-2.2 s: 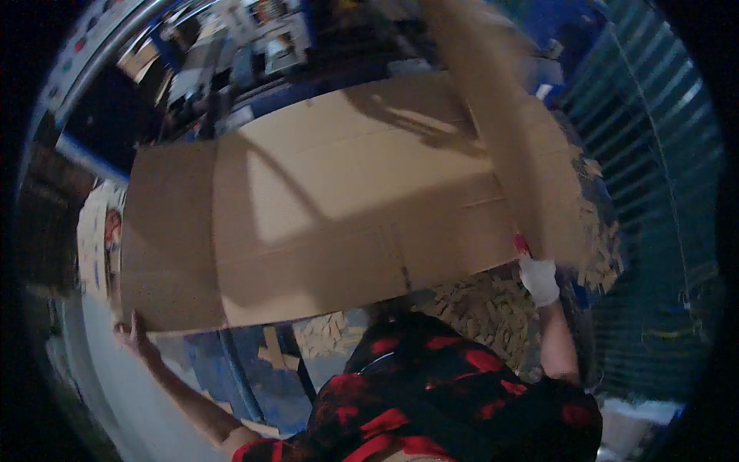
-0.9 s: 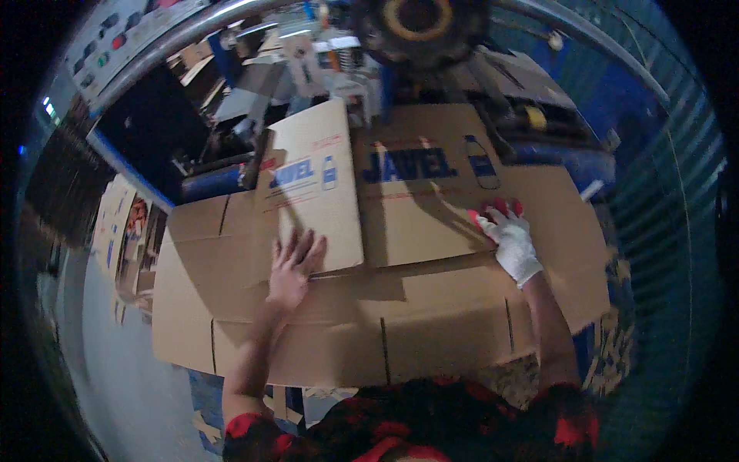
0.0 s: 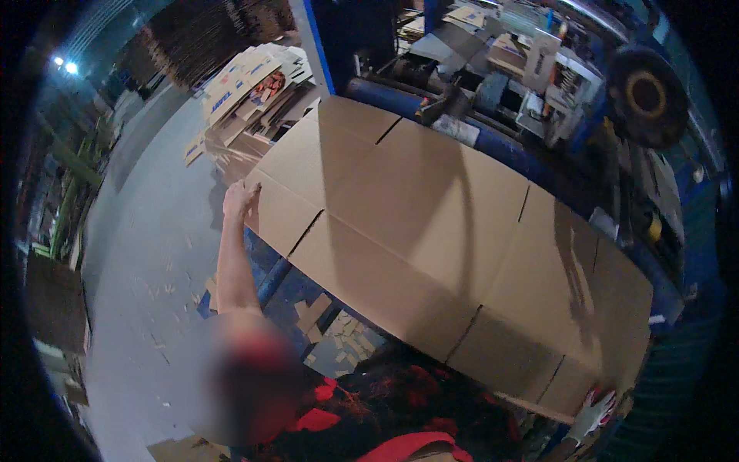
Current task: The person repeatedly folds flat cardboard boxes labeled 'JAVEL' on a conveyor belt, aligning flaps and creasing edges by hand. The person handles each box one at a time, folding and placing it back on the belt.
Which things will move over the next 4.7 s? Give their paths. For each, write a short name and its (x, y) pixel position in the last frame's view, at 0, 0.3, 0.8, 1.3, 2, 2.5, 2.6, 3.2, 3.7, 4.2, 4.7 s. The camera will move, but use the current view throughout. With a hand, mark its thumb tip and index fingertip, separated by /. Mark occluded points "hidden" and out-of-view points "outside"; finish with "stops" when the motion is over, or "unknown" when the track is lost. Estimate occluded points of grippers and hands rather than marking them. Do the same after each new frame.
flat JAVEL cardboard box: (445, 248) (461, 262) (505, 298) (509, 302) (500, 284) (525, 199) (538, 181) hidden hidden hidden hidden
flat JAVEL cardboard box: hidden hidden hidden hidden (342, 188) (342, 188) (342, 188) (444, 251) (489, 292) (499, 294) (494, 286)
left hand: (260, 186)/(245, 181) (268, 184)/(252, 177) (217, 197)/(231, 172) (262, 229)/(267, 210) (364, 294)/(396, 286) (416, 200)/(437, 189) (447, 177)/(465, 167) (254, 193)/(241, 190) (235, 194)/(240, 193) (342, 271)/(362, 244) (352, 299)/(388, 288)
right hand: (592, 396)/(614, 391) (583, 424)/(582, 417) (601, 422)/(613, 417) (561, 418)/(575, 408) (539, 394)/(545, 381) (579, 303)/(578, 281) (592, 280)/(591, 259) (595, 388)/(619, 389) (577, 436)/(589, 429) (511, 397)/(519, 377) (511, 389)/(518, 371)

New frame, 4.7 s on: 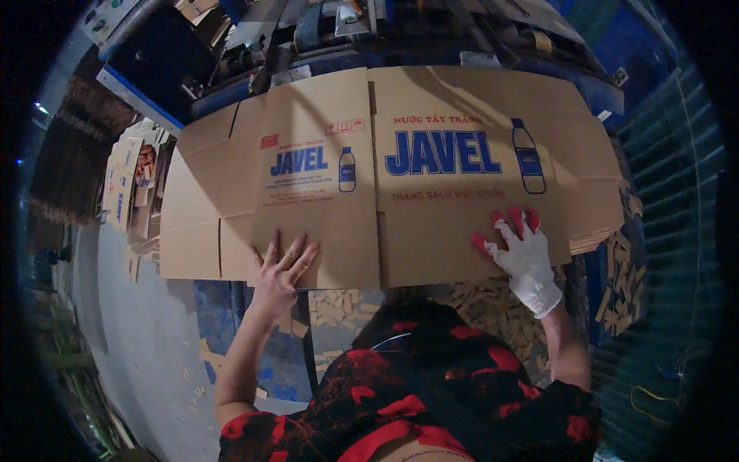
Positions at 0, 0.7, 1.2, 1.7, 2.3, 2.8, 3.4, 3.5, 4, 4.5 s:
flat JAVEL cardboard box: (398, 179) (408, 185) (403, 182) (395, 170) (390, 125) (364, 51) hidden hidden hidden hidden
flat JAVEL cardboard box: (208, 196) (208, 196) (208, 196) (208, 196) (208, 196) (208, 196) (343, 207) (369, 184) (456, 194) (451, 190)
left hand: (295, 280)/(313, 248) (266, 174)/(244, 170) (266, 174)/(249, 173) (308, 288)/(286, 236) (282, 226)/(293, 191) (308, 106)/(307, 83) (191, 259)/(177, 268) (189, 258)/(176, 262) (144, 277)/(141, 255) (159, 273)/(170, 261)
right hand: (494, 255)/(487, 235) (528, 158)/(537, 152) (527, 163)/(533, 156) (519, 239)/(524, 210) (499, 180)/(503, 153) (480, 75)/(481, 59) (587, 228)/(600, 209) (605, 251)/(620, 246) (615, 267)/(634, 265) (610, 257)/(624, 265)

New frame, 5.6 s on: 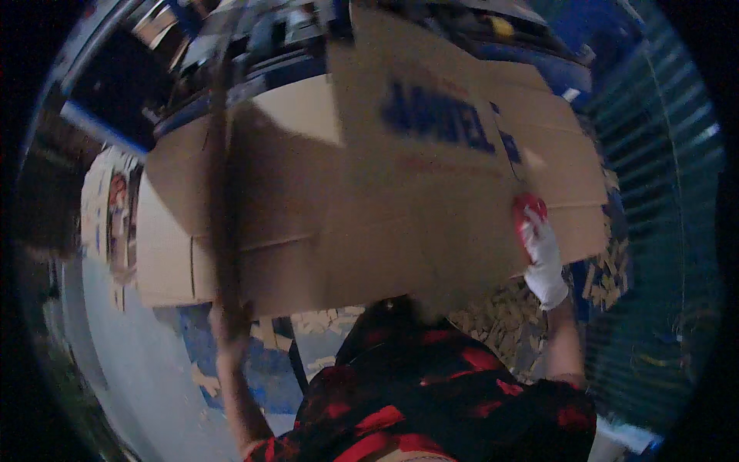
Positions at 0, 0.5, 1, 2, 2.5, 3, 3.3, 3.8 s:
flat JAVEL cardboard box: (375, 191) (364, 180) (347, 99) hidden hidden hidden hidden hidden
flat JAVEL cardboard box: (173, 219) (173, 219) (173, 219) (335, 186) (405, 183) (363, 194) (342, 197) (358, 186)
left hand: (242, 311)/(233, 290) (284, 283)/(297, 253) (263, 181)/(265, 153) (170, 264)/(154, 267) (156, 274)/(150, 279) (154, 289)/(159, 281) (164, 292)/(160, 280) (289, 294)/(299, 266)
right hand: (525, 236)/(523, 217) (501, 229)/(495, 219) (471, 142)/(452, 123) (592, 259)/(590, 249) (565, 238)/(567, 220) (611, 216)/(604, 194) (576, 214)/(584, 191) (500, 232)/(493, 216)

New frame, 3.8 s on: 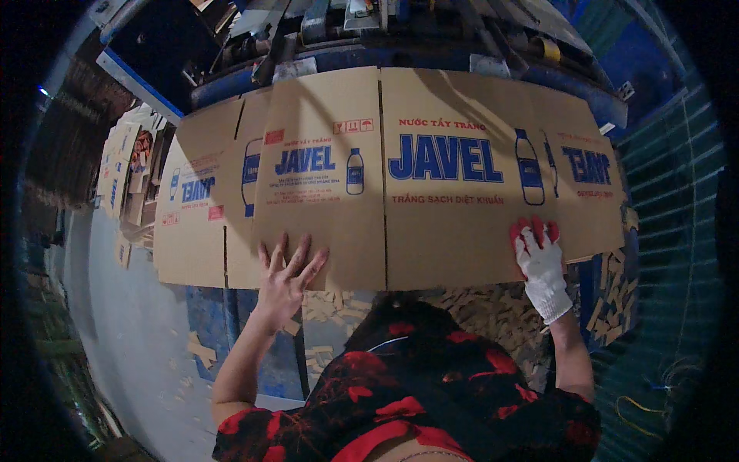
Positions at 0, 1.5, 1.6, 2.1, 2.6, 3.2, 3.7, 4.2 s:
flat JAVEL cardboard box: (208, 196) (336, 178) (335, 175) (250, 177) (295, 139) (407, 217) (442, 210) (414, 194)
left hand: (307, 276)/(322, 250) (176, 256)/(162, 261) (171, 258)/(157, 260) (83, 274)/(89, 247) unknown
right hand: (521, 247)/(517, 230) (522, 285)/(524, 225) (525, 290)/(523, 234) (649, 161)/(645, 135) (633, 22)/(623, 16) (594, 222)/(627, 208) (587, 275)/(598, 263) (519, 264)/(518, 255)

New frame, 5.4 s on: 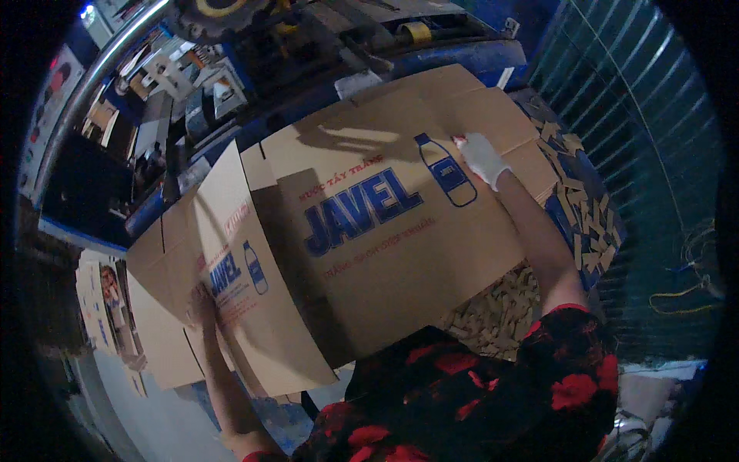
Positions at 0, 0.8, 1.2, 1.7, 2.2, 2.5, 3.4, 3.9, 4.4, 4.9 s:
flat JAVEL cardboard box: (341, 248) (319, 247) (304, 228) (298, 206) (258, 90) hidden hidden hidden hidden hidden
flat JAVEL cardboard box: (162, 295) (162, 295) (162, 295) (162, 295) (162, 295) (284, 278) (367, 236) (319, 252) (334, 245) (337, 231)
left hand: (197, 286)/(197, 287) (278, 360)/(248, 330) (276, 349)/(244, 323) (262, 322)/(239, 297) (208, 307)/(193, 297) (177, 377)/(169, 388) (149, 386)/(140, 379) (286, 350)/(289, 322) (249, 328)/(233, 303) (217, 263)/(199, 265)
right hand: (451, 141)/(454, 145) (463, 250)/(455, 214) (432, 268)/(419, 232) (413, 244)/(406, 208) (439, 161)/(436, 135) (476, 199)/(471, 170) (537, 241)/(548, 219) (449, 260)/(439, 257) (468, 252)/(446, 229) (447, 156)/(452, 145)

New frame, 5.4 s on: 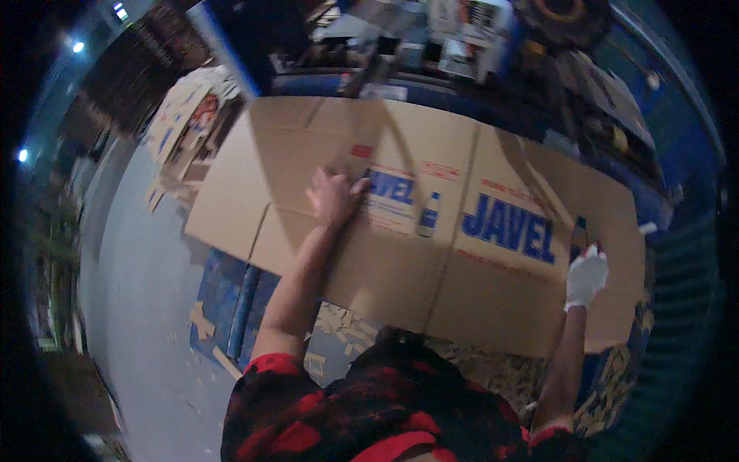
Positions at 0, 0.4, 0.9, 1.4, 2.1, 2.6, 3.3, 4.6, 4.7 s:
flat JAVEL cardboard box: (456, 231) (467, 220) (446, 212) (461, 170) hidden hidden hidden hidden hidden
flat JAVEL cardboard box: (266, 185) (266, 185) (266, 185) (266, 185) (266, 185) (266, 185) (371, 227) (478, 257) (470, 259)
left hand: (366, 182)/(345, 183) (378, 306)/(375, 249) (336, 268)/(345, 242) (328, 202)/(345, 177) (356, 162)/(360, 139) (271, 408)/(273, 407) (235, 236)/(217, 233) (294, 280)/(299, 258) (344, 301)/(376, 285)
right hand: (587, 256)/(593, 249) (549, 328)/(559, 300) (534, 338)/(538, 307) (539, 271)/(531, 246) (535, 170)/(538, 154) (523, 152)/(524, 138) (498, 237)/(505, 206) (554, 360)/(561, 348) (538, 360)/(542, 344)

